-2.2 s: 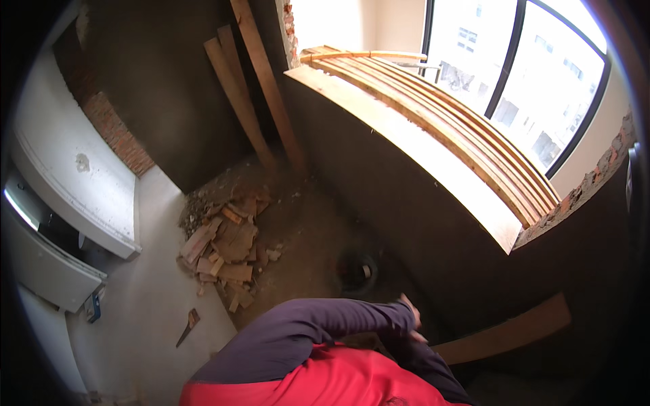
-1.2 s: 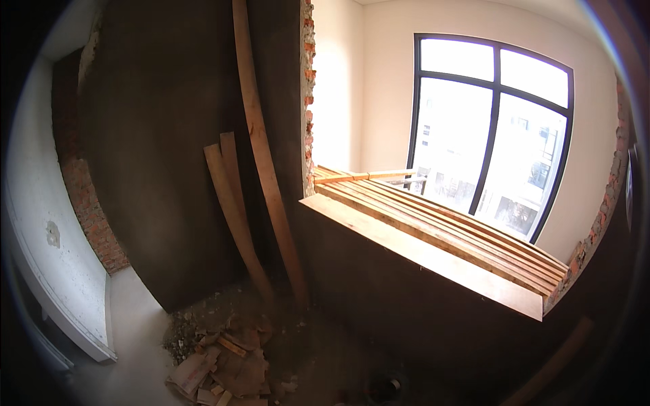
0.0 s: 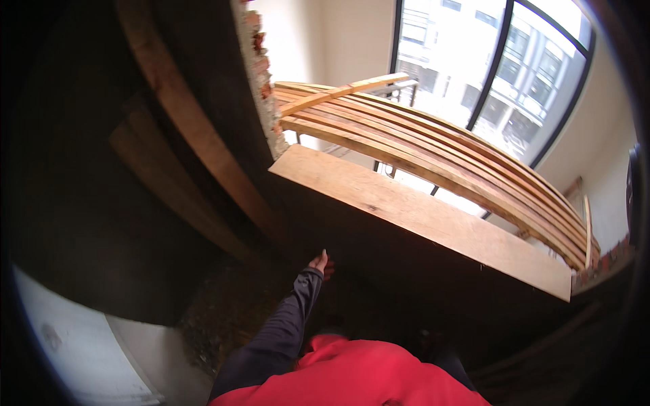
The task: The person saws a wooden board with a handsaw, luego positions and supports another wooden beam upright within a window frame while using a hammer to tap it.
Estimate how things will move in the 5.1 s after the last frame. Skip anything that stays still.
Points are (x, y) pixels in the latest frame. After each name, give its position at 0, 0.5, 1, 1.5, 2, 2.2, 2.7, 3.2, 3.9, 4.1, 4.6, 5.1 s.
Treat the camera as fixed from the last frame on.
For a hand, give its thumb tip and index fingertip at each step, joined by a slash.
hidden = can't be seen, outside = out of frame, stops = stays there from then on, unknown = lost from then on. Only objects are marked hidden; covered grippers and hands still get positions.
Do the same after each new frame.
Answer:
shorter plywood board with a dark knot: (427, 216) (444, 235) (460, 234) (487, 302) (566, 337) (572, 359) hidden (569, 380) (566, 381) (566, 381) hidden hidden
left hand: (323, 251)/(326, 257) (323, 185)/(326, 196) (364, 179)/(352, 170) (549, 312)/(543, 274) unknown
right hand: (422, 331)/(423, 331) (379, 399)/(377, 402) (402, 373)/(399, 374) outside unknown

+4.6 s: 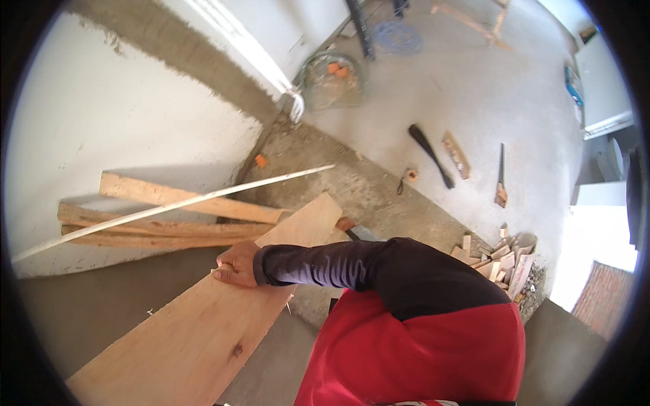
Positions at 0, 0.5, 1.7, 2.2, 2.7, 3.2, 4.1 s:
shorter plywood board with a dark knot: (208, 325) (376, 281) (518, 148) (491, 134) (484, 134) (509, 100) (516, 95)
longer plywood board: hidden hidden (416, 217) (417, 198) (422, 183) (382, 208) (382, 208)
left hand: (149, 405)/outside outside (480, 190)/(479, 189) (470, 163)/(470, 163) (466, 168)/(468, 172) (489, 147)/(475, 141) (517, 107)/(511, 90)
right hand: (217, 276)/(232, 271) (433, 212)/(428, 208) (517, 128)/(521, 127) (490, 116)/(494, 114) (484, 119)/(484, 115) (525, 129)/(525, 130) (536, 95)/(534, 95)

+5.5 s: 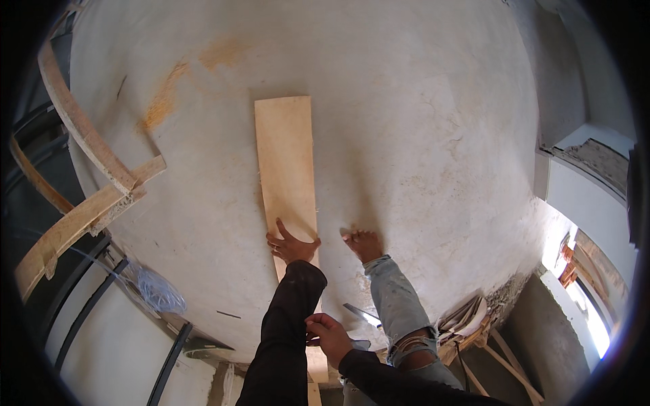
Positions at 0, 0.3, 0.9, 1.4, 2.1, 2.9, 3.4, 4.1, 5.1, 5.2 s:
shorter plywood board with a dark knot: (289, 208) (288, 208) (303, 185) (299, 175) (295, 186) (295, 198) (297, 204) (309, 234) stops
left hand: (316, 240)/(276, 220) (317, 240)/(275, 221) (318, 147)/(273, 114) (315, 122)/(276, 98) (313, 119)/(277, 99) (314, 117)/(278, 98) (313, 118)/(272, 98) (352, 360)/(352, 359) (369, 400)/(376, 398) (375, 400)/(383, 398)
right hand: (309, 323)/(305, 322) (309, 318)/(306, 318) (366, 249)/(367, 245) (354, 215)/(352, 213) (345, 215)/(343, 214) (343, 214)/(341, 213) (344, 217)/(343, 216) (466, 268)/(466, 267) (397, 373)/(399, 368) (382, 377)/(384, 372)

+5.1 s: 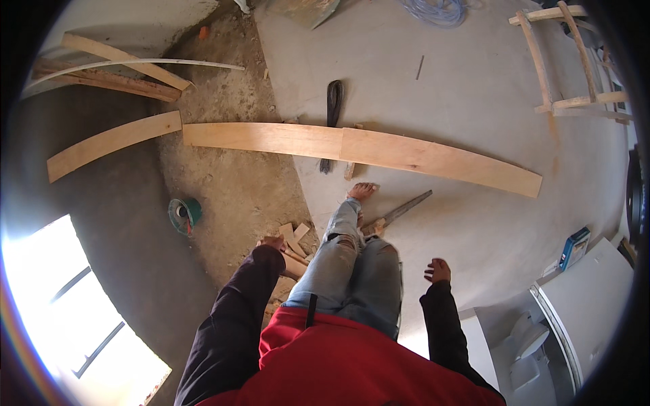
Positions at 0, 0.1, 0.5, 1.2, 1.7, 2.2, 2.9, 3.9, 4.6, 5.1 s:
longer plywood board: (300, 140) (300, 140) (300, 140) (300, 140) (324, 143) stops
handsaw with wooden handle: (394, 214) (394, 214) (394, 214) (393, 215) (401, 216) (372, 188) (340, 164) (339, 167) (339, 169) (341, 164)
left hand: (283, 237)/(282, 245) (272, 244)/(272, 254) (261, 216)/(259, 217) (312, 144)/(311, 138) (331, 125)/(326, 126) (333, 125)/(325, 126) (336, 128)/(325, 123) stops
right hand: (432, 260)/(431, 259) (424, 248)/(423, 247) (378, 261)/(380, 260) (357, 240)/(369, 236) (366, 234)/(372, 230) (341, 213)/(346, 215) (325, 201)/(332, 200) stops

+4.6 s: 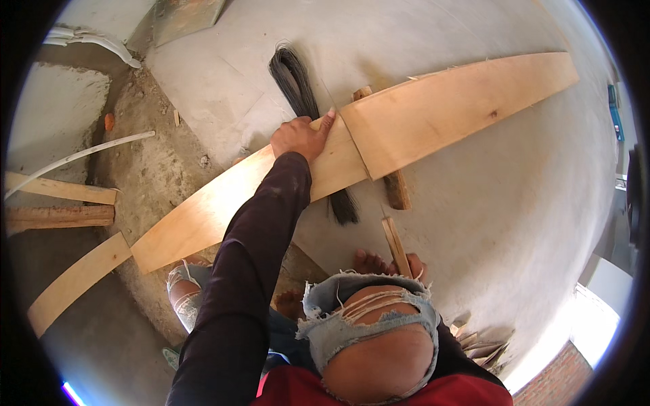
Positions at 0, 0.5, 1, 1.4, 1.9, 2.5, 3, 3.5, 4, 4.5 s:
handsaw with wooden handle: (379, 198) (374, 188) (367, 176) (380, 192) (367, 174) (377, 194) (380, 197) (384, 206) (389, 215) (387, 215)
right hand: (388, 263)/(396, 259) (390, 259)/(397, 257) (385, 253)/(395, 248) (402, 269)/(414, 249) (387, 249)/(398, 224) (398, 270)/(407, 241) (402, 264)/(405, 242) (405, 276)/(410, 252) (407, 278)/(412, 259) (406, 282)/(411, 259)

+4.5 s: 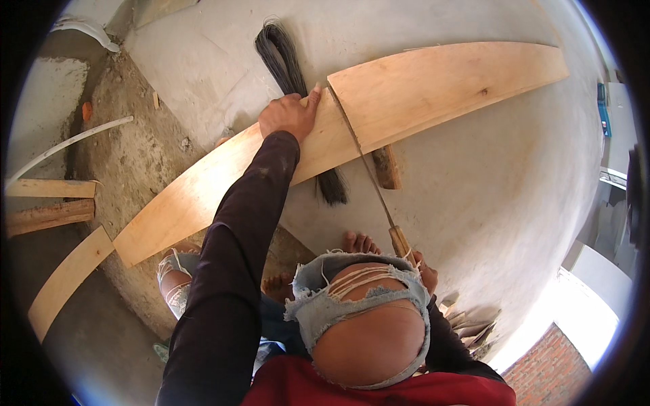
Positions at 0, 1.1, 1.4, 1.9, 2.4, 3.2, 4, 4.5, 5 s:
handsaw with wooden handle: (379, 195) (367, 146) (382, 195) (377, 191) (372, 180) (377, 197) (355, 147) (368, 162) (369, 180)
right hand: (401, 262)/(403, 239) (388, 221)/(390, 202) (402, 265)/(403, 244) (398, 260)/(402, 235) (393, 247)/(395, 225) (401, 267)/(404, 241) (383, 217)/(385, 195) (397, 236)/(391, 216) (395, 249)/(397, 227)

